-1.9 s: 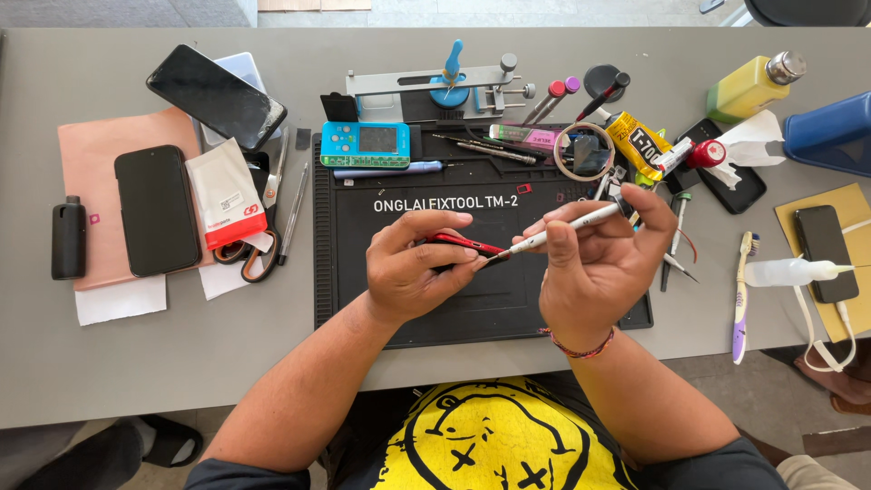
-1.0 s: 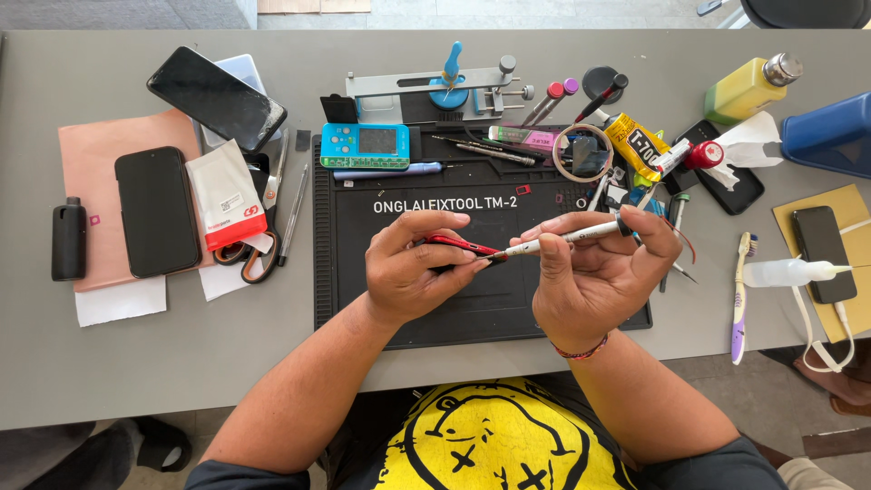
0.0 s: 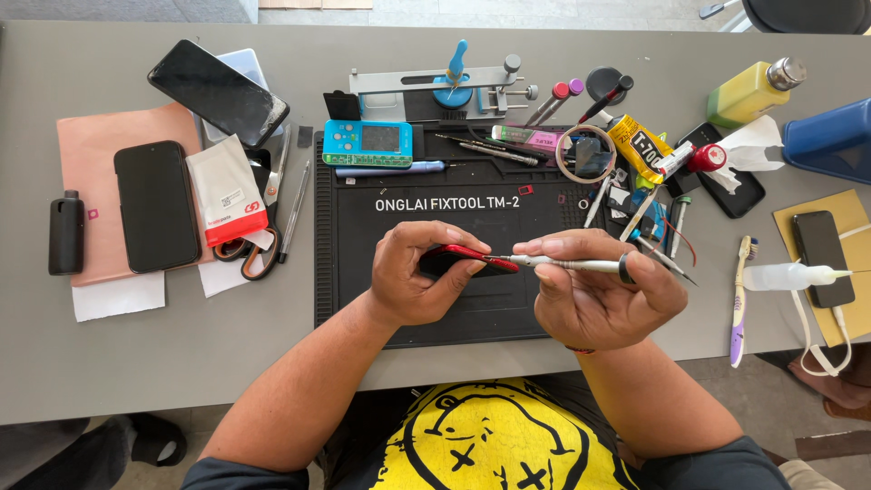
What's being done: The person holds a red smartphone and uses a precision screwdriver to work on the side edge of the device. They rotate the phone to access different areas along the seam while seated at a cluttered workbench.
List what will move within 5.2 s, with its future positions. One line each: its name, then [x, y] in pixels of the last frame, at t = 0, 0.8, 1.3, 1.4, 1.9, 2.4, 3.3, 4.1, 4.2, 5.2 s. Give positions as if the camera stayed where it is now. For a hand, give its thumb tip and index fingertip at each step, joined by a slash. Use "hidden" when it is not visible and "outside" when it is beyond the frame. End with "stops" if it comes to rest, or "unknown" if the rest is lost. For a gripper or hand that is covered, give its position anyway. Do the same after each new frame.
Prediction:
silver precision screwdriver with black cap: [565, 264] [563, 262] [564, 259] [563, 259] [564, 262] [565, 259] [576, 250] [604, 243] [606, 234] [588, 275]
left hand: [481, 264]/[452, 237] [481, 264]/[455, 240] [483, 263]/[456, 241] [484, 264]/[457, 243] [482, 257]/[457, 244] [483, 258]/[458, 245] [481, 263]/[470, 245] [481, 263]/[473, 261] [482, 262]/[476, 257] [485, 267]/[482, 256]
right hand: [551, 276]/[633, 268] [552, 275]/[633, 265] [552, 272]/[629, 261] [548, 273]/[627, 260] [548, 272]/[637, 263] [547, 271]/[637, 259] [577, 252]/[660, 241] [603, 241]/[684, 217] [609, 241]/[689, 213] [592, 278]/[702, 277]

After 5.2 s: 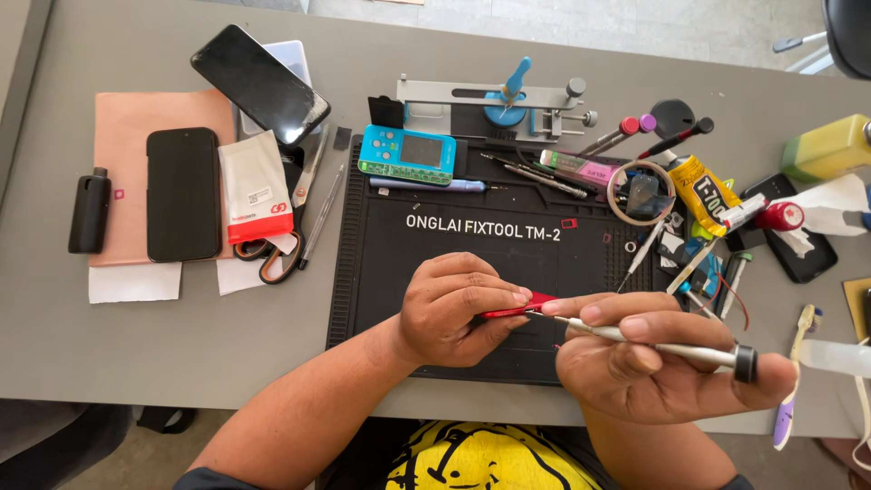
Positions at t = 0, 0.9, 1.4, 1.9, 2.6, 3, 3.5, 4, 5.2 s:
red smartphone: [512, 306] [513, 305] [511, 305] [518, 309] [509, 298] [510, 300] [520, 298] [514, 302] [489, 299]
silver precision screwdriver with black cap: [640, 340] [629, 336] [627, 338] [648, 286] [619, 314] [623, 319] [623, 332] [613, 338] [537, 308]
left hand: [525, 317]/[522, 302] [525, 315]/[521, 300] [527, 315]/[524, 300] [524, 316]/[519, 305] [520, 317]/[512, 300] [520, 317]/[508, 304] [511, 316]/[512, 310] [495, 305]/[502, 301] [477, 295]/[487, 296]
right hand: [643, 343]/[786, 372] [620, 345]/[752, 360] [620, 338]/[732, 364] [659, 297]/[750, 257] [628, 322]/[730, 309] [633, 328]/[728, 318] [626, 341]/[740, 337] [608, 348]/[715, 364] [542, 317]/[555, 301]

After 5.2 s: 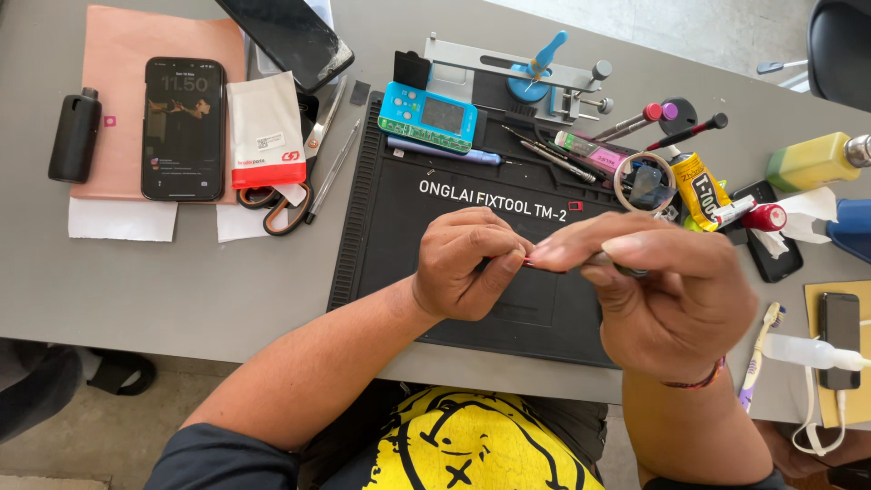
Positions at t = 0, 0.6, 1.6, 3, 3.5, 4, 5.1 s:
red smartphone: [525, 260] [526, 257] [544, 254] [544, 260] [548, 260] [532, 265] [525, 274]
silver precision screwdriver with black cap: [599, 260] [585, 257] [643, 256] [648, 270] [649, 270] [670, 276] [655, 285]
left hand: [517, 254]/[520, 257] [513, 249]/[516, 251] [536, 261]/[539, 248] [545, 255]/[539, 253] [546, 257]/[542, 253] [557, 279]/[546, 244] [553, 287]/[552, 270]
right hand: [600, 270]/[623, 252] [547, 266]/[636, 241] [642, 265]/[748, 255] [637, 281]/[749, 279] [634, 278]/[749, 278] [658, 284]/[786, 291] [640, 293]/[767, 301]

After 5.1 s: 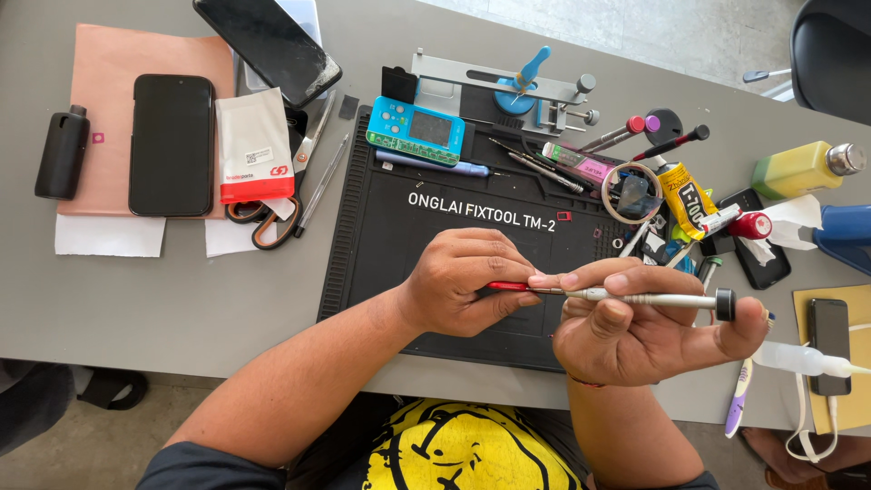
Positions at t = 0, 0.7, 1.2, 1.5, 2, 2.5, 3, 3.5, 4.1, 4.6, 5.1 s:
red smartphone: [509, 287] [508, 288] [508, 288] [515, 287] [514, 284] [517, 282] [510, 282] [511, 283] [466, 232] [501, 138] [481, 176]
silver precision screwdriver with black cap: [637, 297] [635, 311] [633, 309] [600, 319] [586, 320] [581, 308] [577, 324] [576, 343] [569, 253] [555, 281] [555, 281]
left hand: [537, 300]/[536, 282] [537, 301]/[540, 282] [538, 299]/[540, 282] [539, 302]/[539, 281] [537, 298]/[540, 281] [538, 296]/[537, 279] [536, 299]/[537, 281] [538, 299]/[538, 281] [460, 219]/[470, 215] [463, 180]/[452, 137] [479, 231]/[484, 170]
right hand: [623, 305]/[745, 313] [618, 312]/[738, 336] [618, 312]/[733, 336] [564, 335]/[681, 354] [564, 308]/[657, 318] [600, 298]/[650, 279] [539, 310]/[671, 316] [565, 303]/[644, 302] [558, 257]/[563, 236] [566, 216]/[574, 212] [564, 224]/[572, 220]

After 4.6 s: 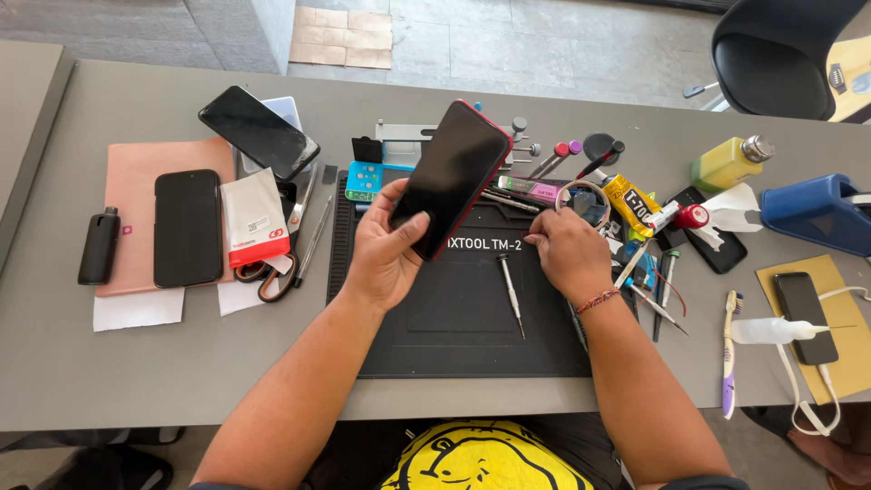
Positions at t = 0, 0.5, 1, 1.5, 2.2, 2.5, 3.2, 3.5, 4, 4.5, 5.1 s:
red smartphone: [449, 180] [438, 213] [466, 231] [477, 234] [485, 243] [494, 226] [448, 298] [468, 280] [464, 286] [467, 288] [458, 292]
left hand: [424, 217]/[411, 185] [445, 257]/[441, 207] [480, 266]/[473, 223] [493, 269]/[483, 225] [494, 278]/[493, 233] [453, 256]/[504, 213] [419, 294]/[421, 270] [431, 284]/[432, 288] [418, 289]/[422, 282] [398, 290]/[415, 288] [415, 331]/[420, 258]
right hand: [530, 238]/[537, 233] [530, 244]/[536, 240] [522, 236]/[524, 225] [518, 240]/[521, 234] [521, 243]/[523, 219] [463, 290]/[512, 207] [487, 339]/[470, 289] [512, 290]/[500, 274] [498, 304]/[497, 285] [531, 294]/[505, 279] [572, 282]/[560, 273]

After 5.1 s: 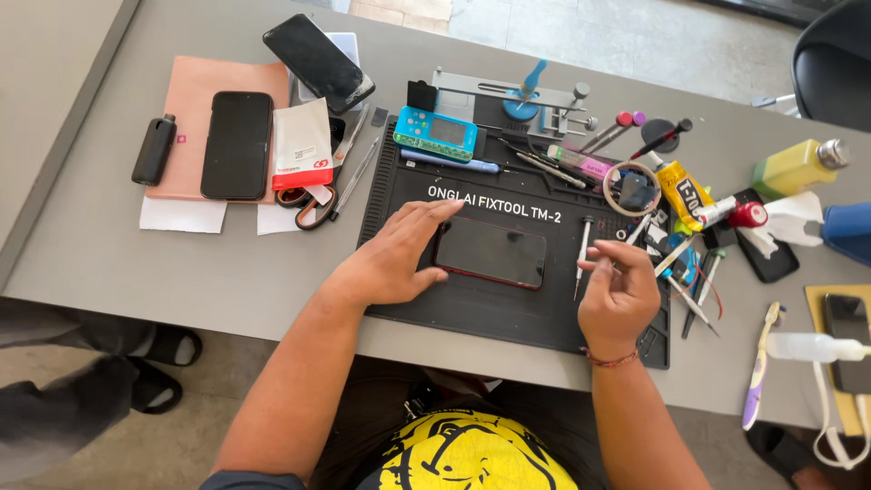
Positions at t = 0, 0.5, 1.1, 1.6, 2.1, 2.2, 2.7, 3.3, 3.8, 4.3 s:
dark gray precision screwdriver: [629, 303] [629, 303] [629, 303] [629, 303] [629, 303] [629, 303] [637, 248] [615, 199] [595, 152] [584, 111]
left hand: [442, 278]/[461, 204] [338, 190]/[342, 188] [360, 185]/[376, 198] [368, 180]/[374, 205] [468, 276]/[478, 210] [463, 275]/[475, 213] [460, 276]/[472, 217] [455, 277]/[466, 217] stops
right hand: [610, 256]/[599, 244] [620, 277]/[606, 278] [624, 270]/[607, 269] [627, 266]/[609, 264] [714, 274]/[718, 264] [715, 307]/[725, 307] [620, 276]/[633, 268] [556, 189]/[559, 153] [590, 171]/[577, 148] [570, 119]/[574, 116]

